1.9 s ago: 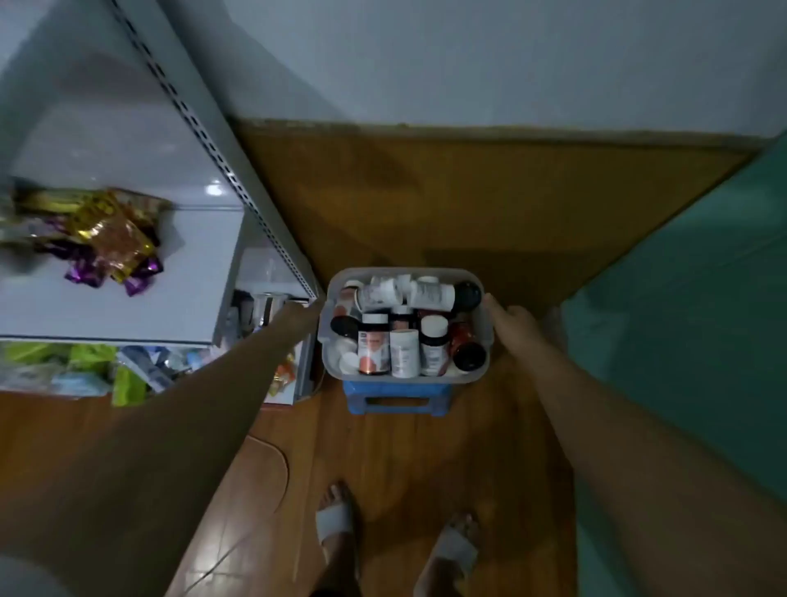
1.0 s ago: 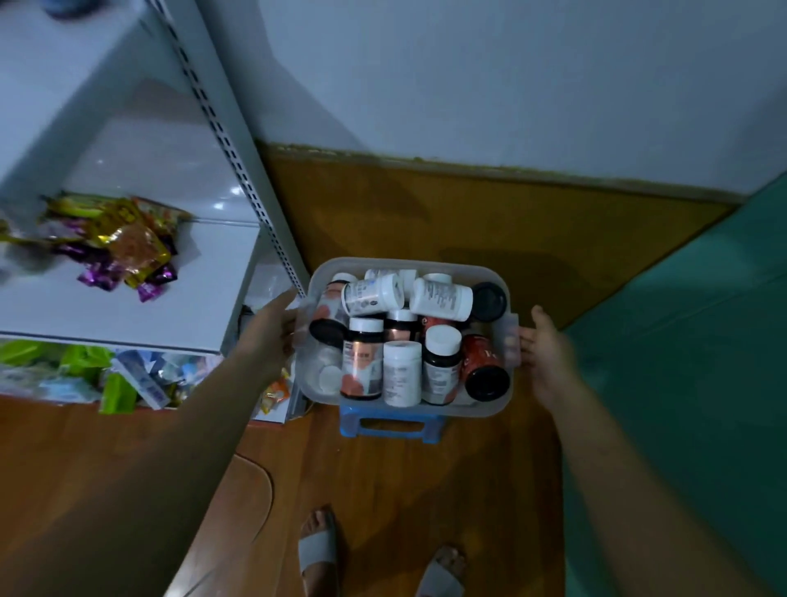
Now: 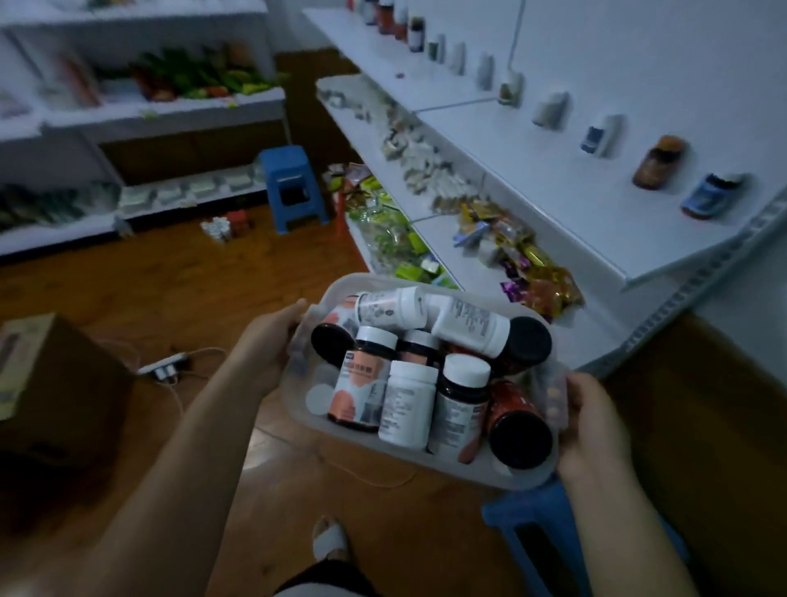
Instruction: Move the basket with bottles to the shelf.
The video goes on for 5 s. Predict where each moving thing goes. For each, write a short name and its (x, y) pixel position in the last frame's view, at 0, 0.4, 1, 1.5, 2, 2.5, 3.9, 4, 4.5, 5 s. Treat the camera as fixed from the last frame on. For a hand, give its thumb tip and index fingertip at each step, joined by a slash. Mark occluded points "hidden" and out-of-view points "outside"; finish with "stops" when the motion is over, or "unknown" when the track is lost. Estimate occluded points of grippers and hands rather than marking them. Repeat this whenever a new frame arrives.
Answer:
clear plastic basket: (423, 379) (320, 285) (290, 212) (274, 159) (260, 128) (275, 116) (283, 143) (284, 145) (286, 156) (290, 157)
white bottle: (391, 309) (391, 309) (391, 309) (391, 309) (391, 309) (391, 309) (391, 309) (391, 309) (391, 309) (264, 115)
white bottle: (471, 326) (471, 326) (471, 326) (471, 326) (471, 326) (471, 326) (471, 326) (471, 326) (471, 326) (281, 114)
left hand: (303, 303)/(323, 330) (209, 245)/(223, 259) (200, 185)/(215, 198) (193, 124)/(212, 147) (187, 83)/(208, 106) (214, 73)/(229, 97) (243, 115)/(246, 112) (245, 117)/(248, 114) (251, 119)/(252, 125) (266, 114)/(260, 115)
right hand: (554, 375)/(549, 381) (399, 254)/(404, 259) (356, 170)/(350, 169) (323, 117)/(323, 118) (299, 85)/(297, 94) (312, 80)/(307, 82) (303, 106)/(301, 110) (302, 109)/(300, 110) (303, 118)/(305, 126) (280, 113)/(284, 110)

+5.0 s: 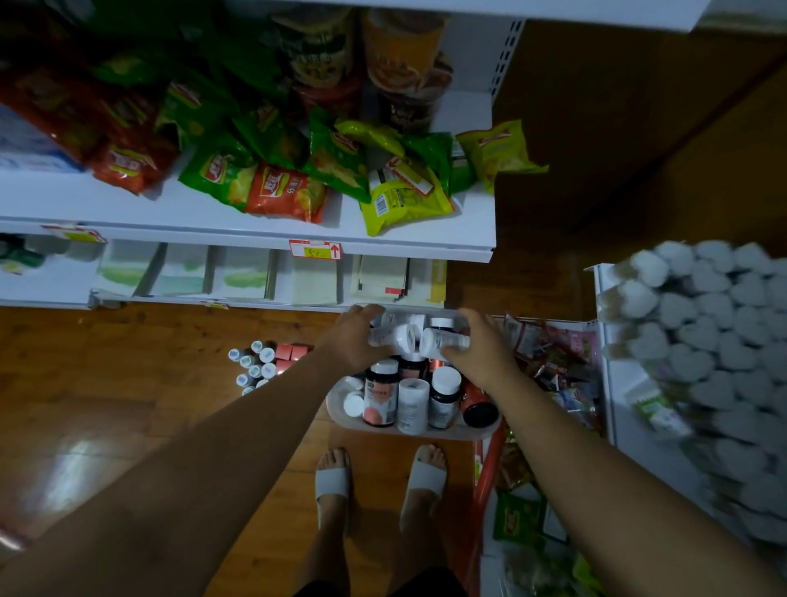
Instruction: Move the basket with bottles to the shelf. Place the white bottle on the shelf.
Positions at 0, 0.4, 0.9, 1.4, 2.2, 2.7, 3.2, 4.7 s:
white bottle: (391, 336) (397, 335) (394, 257) (446, 221) outside outside outside outside
white bottle: (443, 343) (438, 339) (482, 247) outside hidden hidden outside outside
left hand: (395, 352)/(381, 311) (402, 353)/(397, 317) (377, 245)/(394, 251) unknown
right hand: (441, 349)/(457, 315) (433, 366)/(442, 337) (475, 250)/(468, 234) unknown

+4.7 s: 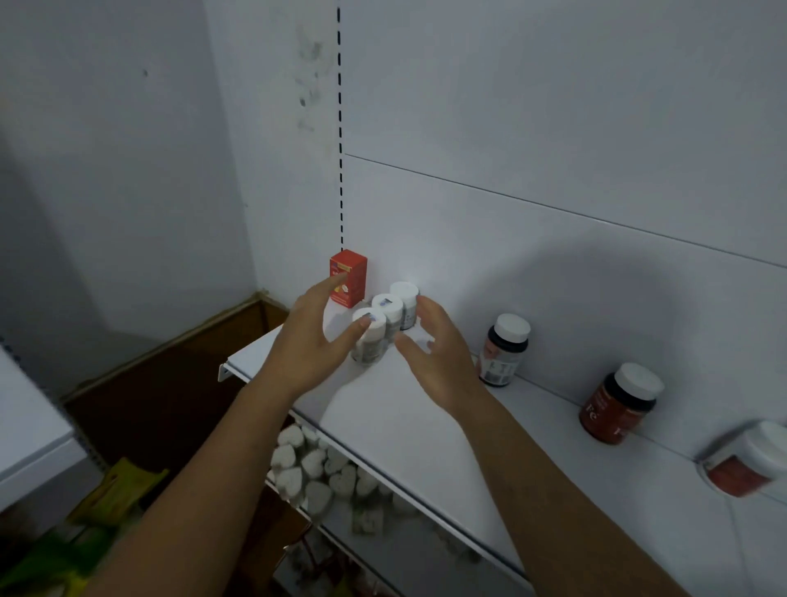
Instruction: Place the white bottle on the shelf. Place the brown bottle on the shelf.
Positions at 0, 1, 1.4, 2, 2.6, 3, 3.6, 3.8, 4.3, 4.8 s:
brown bottle with pink and white label: outside outside outside outside outside outside (595, 588) (635, 587) (507, 435) (476, 405)
brown bottle with pink and white label: outside outside outside outside outside (429, 589) outside outside (568, 430) (510, 377)
left hand: (371, 315)/(345, 273) outside outside outside outside (275, 591)/(329, 553) (598, 548)/(632, 548) (683, 593)/(670, 559) (541, 456)/(526, 402) (511, 427)/(480, 372)
right hand: (394, 336)/(407, 300) outside outside outside (251, 590)/(261, 528) (447, 578)/(412, 534) outside outside (547, 431)/(575, 397) (509, 396)/(510, 362)

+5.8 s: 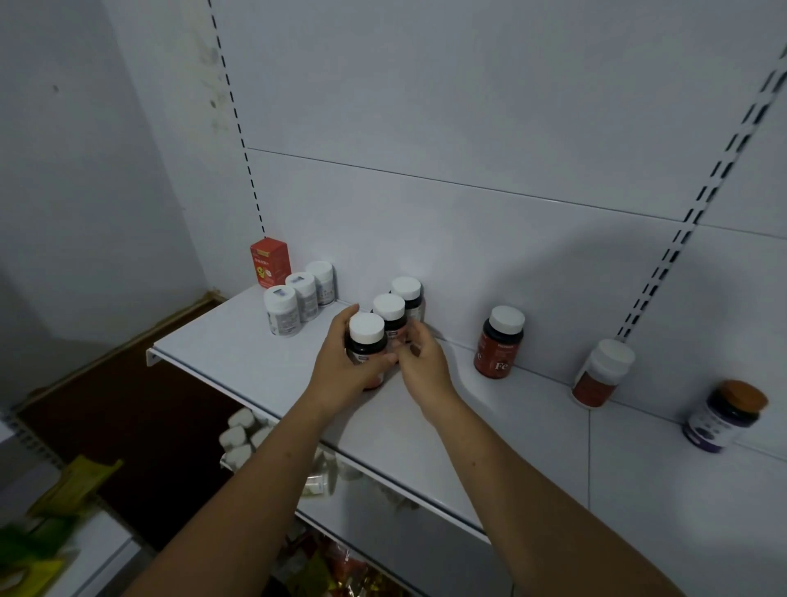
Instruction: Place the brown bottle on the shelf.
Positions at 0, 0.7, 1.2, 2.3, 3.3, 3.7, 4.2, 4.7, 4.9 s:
brown bottle with pink and white label: outside outside outside outside outside (174, 496) (386, 471) (439, 356) (434, 340)
red Fe bottle: outside outside outside outside outside (242, 514) (484, 516) (577, 496) (582, 501)
left hand: (393, 362)/(360, 312) (216, 407)/(185, 346) outside outside outside (93, 526)/(187, 483) (406, 517)/(378, 438) (470, 370)/(443, 336) (466, 348)/(437, 317)
right hand: (393, 339)/(394, 317) (245, 403)/(244, 342) outside/(111, 547) outside outside/(147, 586) (249, 514)/(248, 493) (467, 542)/(472, 468) (570, 512)/(560, 447) (574, 517)/(564, 452)

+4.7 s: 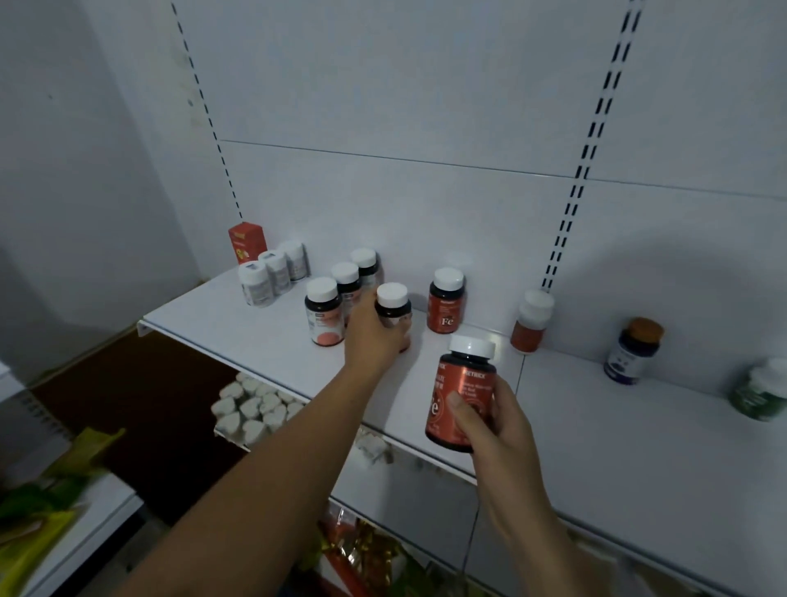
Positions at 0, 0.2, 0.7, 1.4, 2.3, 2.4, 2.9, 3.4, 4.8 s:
brown bottle with pink and white label: (393, 316) (392, 303) (394, 284) stops
red Fe bottle: (462, 394) (464, 397) (478, 401) (448, 347) (432, 320) stops
red Fe bottle: outside outside outside outside outside outside outside outside (71, 550)
brown bottle with pink and white label: outside outside outside outside outside outside outside outside (132, 515)
left hand: (411, 321)/(388, 294) (410, 304)/(385, 279) (408, 310)/(381, 276) (402, 327)/(395, 302) (350, 419)/(341, 372) (341, 422)/(336, 375) (162, 468)/(144, 430) outside (63, 535)/(43, 513)
right hand: (450, 402)/(462, 365) (455, 407)/(464, 368) (471, 406)/(476, 371) (430, 364)/(456, 325) (416, 339)/(444, 309) (416, 341)/(447, 310) (210, 449)/(216, 393) outside/(136, 571) (118, 532)/(135, 481)

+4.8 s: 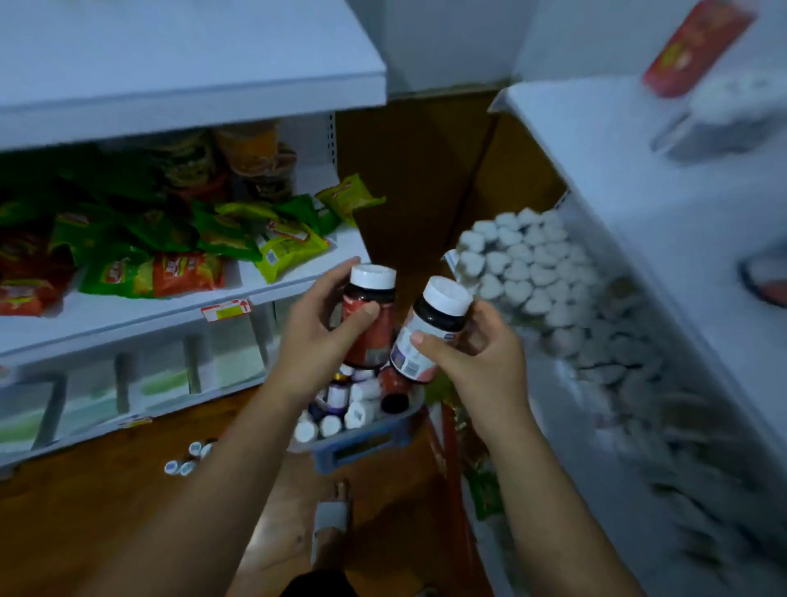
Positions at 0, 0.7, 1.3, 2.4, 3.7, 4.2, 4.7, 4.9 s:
red Fe bottle: (368, 316) outside outside outside outside outside hidden hidden
brown bottle with pink and white label: (430, 330) outside outside outside outside outside hidden hidden
left hand: (374, 302)/(358, 262) outside outside outside outside outside (381, 329)/(356, 267) (330, 372)/(311, 336)
right hand: (417, 338)/(446, 297) outside outside outside outside outside (439, 357)/(453, 296) (392, 377)/(404, 342)

